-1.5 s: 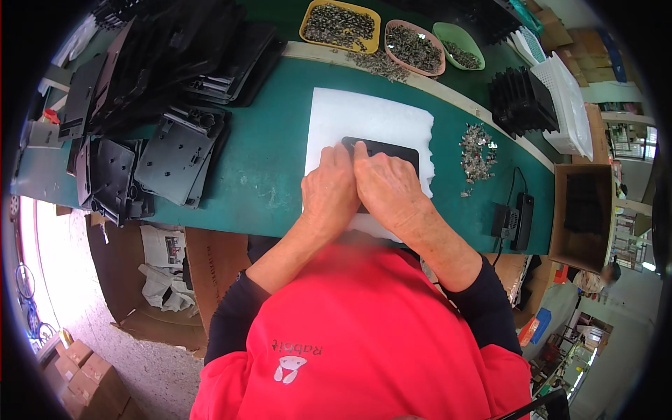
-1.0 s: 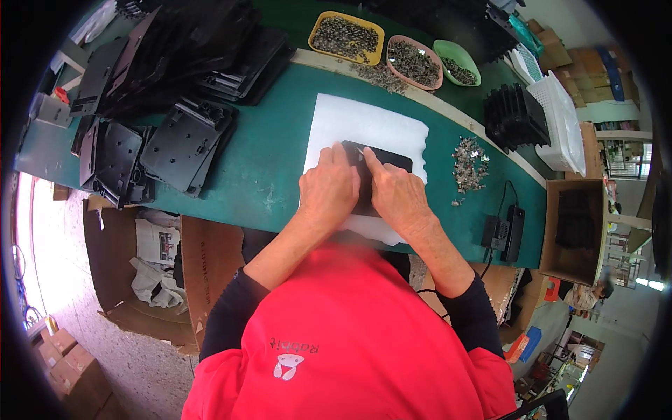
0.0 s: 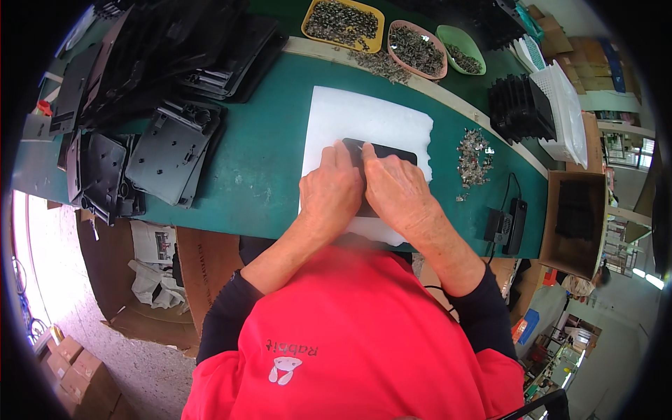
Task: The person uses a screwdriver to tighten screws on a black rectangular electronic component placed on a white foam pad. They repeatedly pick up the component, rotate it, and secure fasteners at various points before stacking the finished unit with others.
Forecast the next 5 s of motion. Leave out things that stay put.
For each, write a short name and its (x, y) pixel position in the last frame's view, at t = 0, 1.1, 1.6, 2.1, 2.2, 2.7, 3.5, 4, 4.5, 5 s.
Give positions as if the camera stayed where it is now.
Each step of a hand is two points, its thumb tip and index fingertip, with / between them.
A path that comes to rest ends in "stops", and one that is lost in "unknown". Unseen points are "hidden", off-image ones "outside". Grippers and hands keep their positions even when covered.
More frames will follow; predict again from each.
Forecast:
black rectangular plastic panel: (370, 171) (370, 191) (377, 186) (355, 164) (355, 160) (357, 163) (360, 166) (360, 167) (358, 163) (347, 170)
yellow-handled screwdriver: (363, 150) (428, 103) (398, 68) (433, 95) (436, 101) (431, 123) (421, 164) (424, 154) (407, 131) (389, 154)
white foam pad: (365, 161) (365, 161) (365, 161) (350, 181) stops
left hand: (353, 171)/(338, 144) (381, 160)/(396, 148) (367, 170)/(357, 139) (370, 127)/(375, 116) (372, 124)/(371, 115) (375, 127)/(369, 119) (374, 125)/(373, 121) (372, 126)/(374, 122) (371, 124)/(373, 118) (355, 134)/(347, 119)
right hand: (375, 173)/(372, 152) (415, 102)/(417, 98) (401, 83)/(400, 78) (418, 93)/(416, 91) (416, 105)/(412, 107) (398, 152)/(404, 148) (400, 159)/(404, 153) (402, 158)/(403, 156) (394, 154)/(402, 147) (407, 168)/(392, 149)

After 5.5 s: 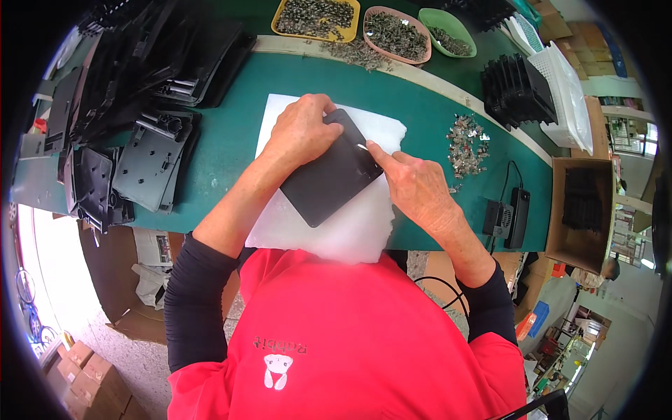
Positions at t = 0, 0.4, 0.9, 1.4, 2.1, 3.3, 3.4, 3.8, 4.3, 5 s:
yellow-handled screwdriver: (368, 149) (366, 150) (367, 97) (367, 47) (323, 29) (342, 120) (350, 117) (365, 107) (370, 119) (346, 134)
left hand: (333, 130)/(327, 116) (332, 130)/(329, 118) (330, 125)/(327, 111) (331, 134)/(330, 121) (324, 117)/(328, 115) (330, 125)/(329, 119) stops
right hand: (392, 172)/(373, 145) (394, 173)/(373, 147) (371, 150)/(375, 153) (372, 59)/(375, 65) (337, 32)/(336, 29) (351, 120)/(353, 116) (354, 117)/(355, 114) (351, 120)/(354, 119) (348, 124)/(348, 121) (352, 127)/(346, 123)

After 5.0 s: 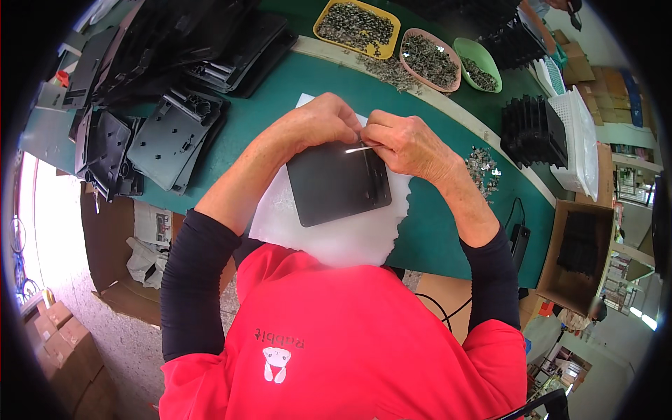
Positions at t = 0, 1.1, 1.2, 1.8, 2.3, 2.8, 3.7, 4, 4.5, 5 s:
yellow-handled screwdriver: (369, 148) (398, 155) (397, 155) (354, 142) (391, 142) (394, 131) (369, 140) (358, 154) (362, 150) (371, 134)
left hand: (352, 141)/(355, 138) (350, 137)/(355, 133) (351, 137)/(355, 133) (348, 136)/(352, 133) (356, 135)/(361, 130) (362, 123)/(358, 132) (350, 139)/(354, 132) (348, 139)/(355, 132) stops
right hand: (376, 142)/(371, 138) (386, 155)/(374, 139) (385, 153)/(375, 139) (372, 149)/(369, 145) (379, 135)/(375, 126) (374, 131)/(373, 124) (381, 137)/(380, 133) (380, 142)/(377, 140) (380, 143)/(378, 141) (374, 134)/(375, 130)

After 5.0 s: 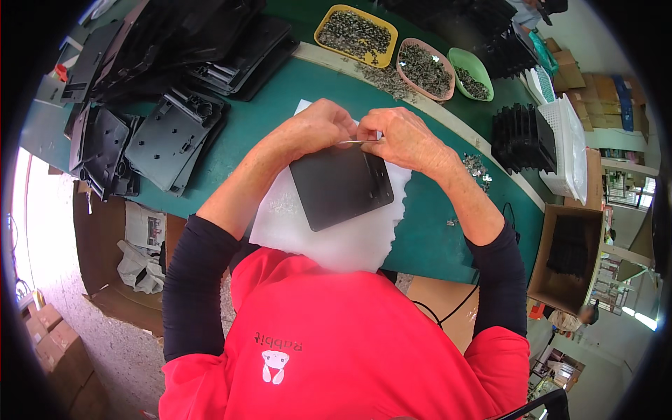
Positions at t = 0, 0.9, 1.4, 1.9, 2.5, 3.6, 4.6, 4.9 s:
black rectangular plastic panel: (339, 183) (339, 183) (326, 181) (328, 183) (329, 180) (319, 164) stops
yellow-handled screwdriver: (368, 141) (382, 160) (348, 151) (342, 147) (345, 140) (347, 198) (382, 197) (379, 192)
white foam pad: (331, 190) (331, 190) (329, 191) (332, 191) (332, 191) (317, 177) stops
left hand: (345, 140)/(351, 135) (349, 142)/(345, 138) (330, 139)/(330, 139) (329, 141)/(330, 139) (336, 135)/(334, 132) (326, 207)/(337, 185) (341, 212)/(347, 184) (343, 211)/(345, 184)
right hand: (370, 141)/(372, 138) (395, 165)/(387, 156) (368, 181)/(358, 152) (361, 181)/(352, 147) (368, 167)/(360, 151) (359, 211)/(362, 212) (373, 194)/(373, 181) (368, 188)/(369, 173)

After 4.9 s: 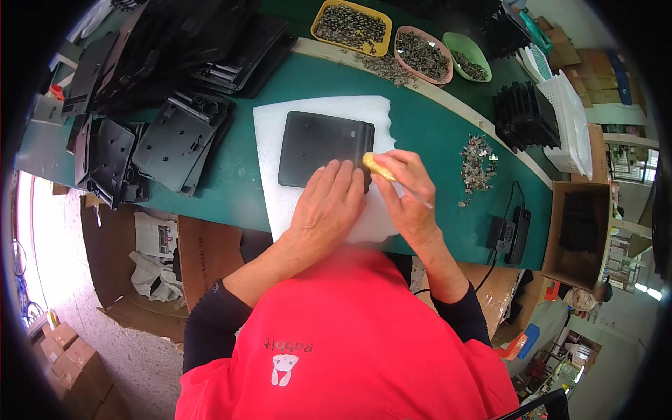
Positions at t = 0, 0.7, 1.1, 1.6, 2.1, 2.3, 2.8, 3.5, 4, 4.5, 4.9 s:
black rectangular plastic panel: (327, 151) (327, 149) (325, 150) (327, 151) (423, 133) (477, 135) (536, 113) (543, 114) stops
black rectangular plastic panel: (178, 143) (178, 143) (178, 143) (178, 143) (178, 143) (178, 143) (178, 143) (190, 130) (316, 140) (349, 167) (359, 156)
yellow-handled screwdriver: (390, 175) (409, 117) (381, 106) (415, 143) (444, 139) (509, 168) (540, 119) (507, 143) (479, 162) (474, 166) (380, 216)
small metal clip: hidden hidden hidden hidden hidden hidden hidden hidden hidden (456, 152) (372, 167)
left hand: (355, 198)/(356, 170) (369, 197)/(369, 157) (364, 191)/(366, 157) (360, 190)/(368, 167) (412, 90)/(423, 95) (462, 79)/(469, 86) (397, 133)/(392, 122) (209, 140)/(195, 112) (276, 115)/(276, 119) (328, 163)/(307, 144) (369, 157)/(370, 165)
right hand: (378, 173)/(379, 157) (398, 109)/(394, 113) (368, 109)/(374, 109) (407, 133)/(398, 143) (435, 139)/(424, 144) (491, 154)/(486, 152) (549, 123)/(550, 119) (520, 141)/(521, 136) (472, 161)/(472, 161) (461, 152)/(461, 150) (379, 181)/(377, 171)

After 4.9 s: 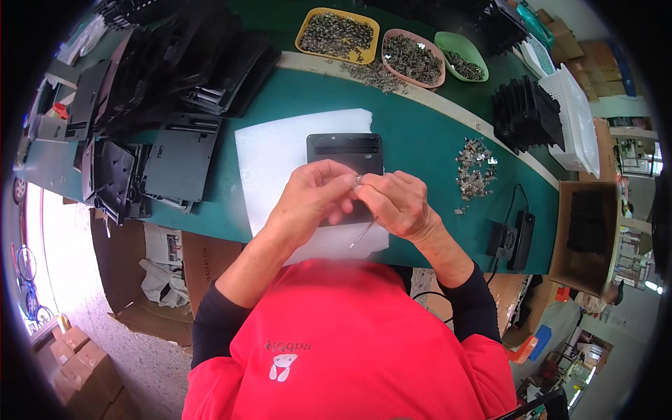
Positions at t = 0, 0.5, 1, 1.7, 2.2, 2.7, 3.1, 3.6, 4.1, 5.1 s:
black rectangular plastic panel: (345, 170) (345, 170) (353, 181) (353, 180) (354, 181) (334, 196) (332, 198) (335, 196) (335, 199) (340, 197)
yellow-handled screwdriver: (366, 230) (399, 180) (402, 143) (392, 144) (400, 134) (355, 158) (344, 158) stops
small metal clip: (357, 181) (365, 180) (385, 150) hidden hidden hidden hidden hidden hidden hidden
left hand: (352, 172)/(355, 179) (364, 172)/(362, 180) (361, 183)/(356, 142) (362, 185)/(358, 142) (364, 184)/(358, 142) (326, 172)/(313, 153) (328, 175)/(316, 147) (330, 170)/(316, 149) stops
right hand: (366, 194)/(362, 185) (370, 183)/(370, 186) (389, 147)/(391, 153) (387, 145)/(391, 146) (377, 143)/(384, 143) (372, 177)/(361, 158) (363, 189)/(352, 158) (364, 170)/(351, 152) (368, 180)/(355, 163) (371, 182)/(350, 157)

